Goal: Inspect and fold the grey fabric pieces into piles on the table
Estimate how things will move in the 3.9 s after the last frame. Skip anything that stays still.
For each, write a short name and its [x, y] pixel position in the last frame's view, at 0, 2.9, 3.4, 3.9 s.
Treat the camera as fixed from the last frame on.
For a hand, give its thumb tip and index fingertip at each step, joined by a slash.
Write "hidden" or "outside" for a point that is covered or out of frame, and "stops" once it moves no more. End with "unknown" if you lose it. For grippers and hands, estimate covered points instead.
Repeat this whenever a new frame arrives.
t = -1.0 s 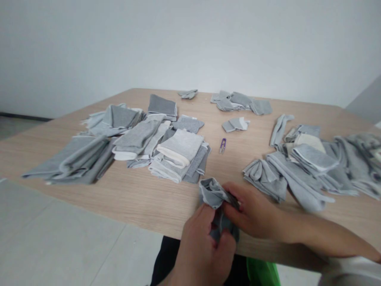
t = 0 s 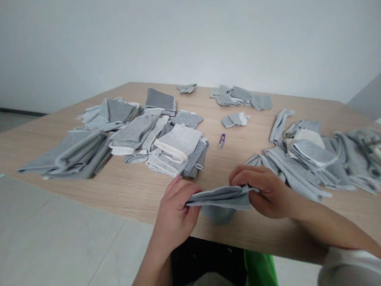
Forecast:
blue-grey fabric piece: [219, 201] hidden [210, 197] [197, 191]

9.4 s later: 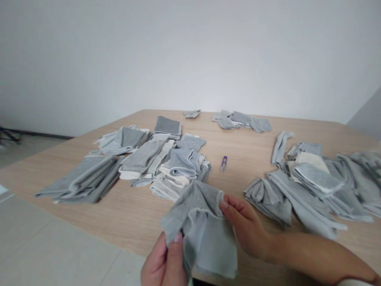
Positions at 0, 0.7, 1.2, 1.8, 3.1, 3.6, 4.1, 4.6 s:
grey fabric piece with white reverse: hidden [227, 230] [211, 247] [204, 240] [192, 206] [196, 212] [181, 222] [184, 223]

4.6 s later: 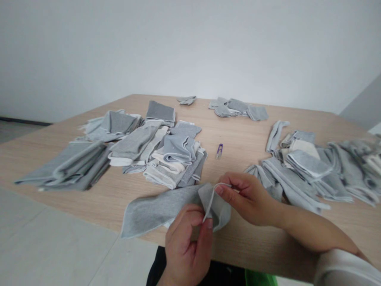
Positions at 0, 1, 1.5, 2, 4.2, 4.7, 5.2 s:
grey fabric piece with white reverse: [179, 207] [220, 192] [208, 191] [206, 203] [224, 170] [208, 155] [252, 219]
left hand: [205, 219]/[208, 226] [164, 200]/[160, 194] [125, 199]/[109, 220] [160, 194]/[151, 185] unknown
right hand: [216, 190]/[226, 201] [292, 143]/[278, 157] [320, 127]/[300, 144] [244, 153]/[249, 164] outside unknown

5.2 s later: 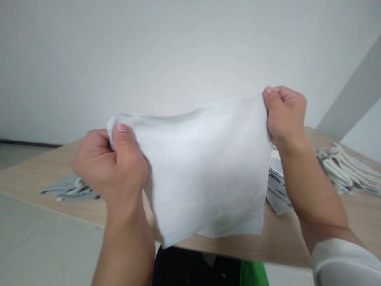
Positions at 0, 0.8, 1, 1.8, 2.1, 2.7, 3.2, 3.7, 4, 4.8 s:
grey fabric piece with white reverse: [202, 171] [190, 145] [190, 152] [207, 177] [207, 173] [209, 194] [210, 203] [213, 206] [213, 207] [207, 205]
left hand: [126, 130]/[126, 145] [117, 135]/[124, 142] unknown
right hand: [265, 89]/[263, 106] [280, 108]/[273, 120] [302, 91]/[287, 103] [235, 112]/[243, 122] [239, 131]/[242, 137] [251, 210]/[248, 212] [245, 225]/[240, 216] [225, 174]/[228, 168] [227, 176]/[227, 171] [222, 181]/[223, 175]

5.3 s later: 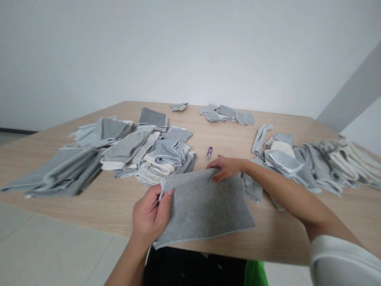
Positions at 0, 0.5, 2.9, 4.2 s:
grey fabric piece with white reverse: [204, 205] [185, 219] [201, 204] [178, 212]
left hand: [169, 193]/[170, 190] [148, 184]/[149, 182] [171, 240]/[173, 210] [152, 225]/[148, 219]
right hand: [213, 183]/[208, 177] [209, 211]/[213, 206] [214, 230]/[199, 230] [200, 227]/[186, 227]

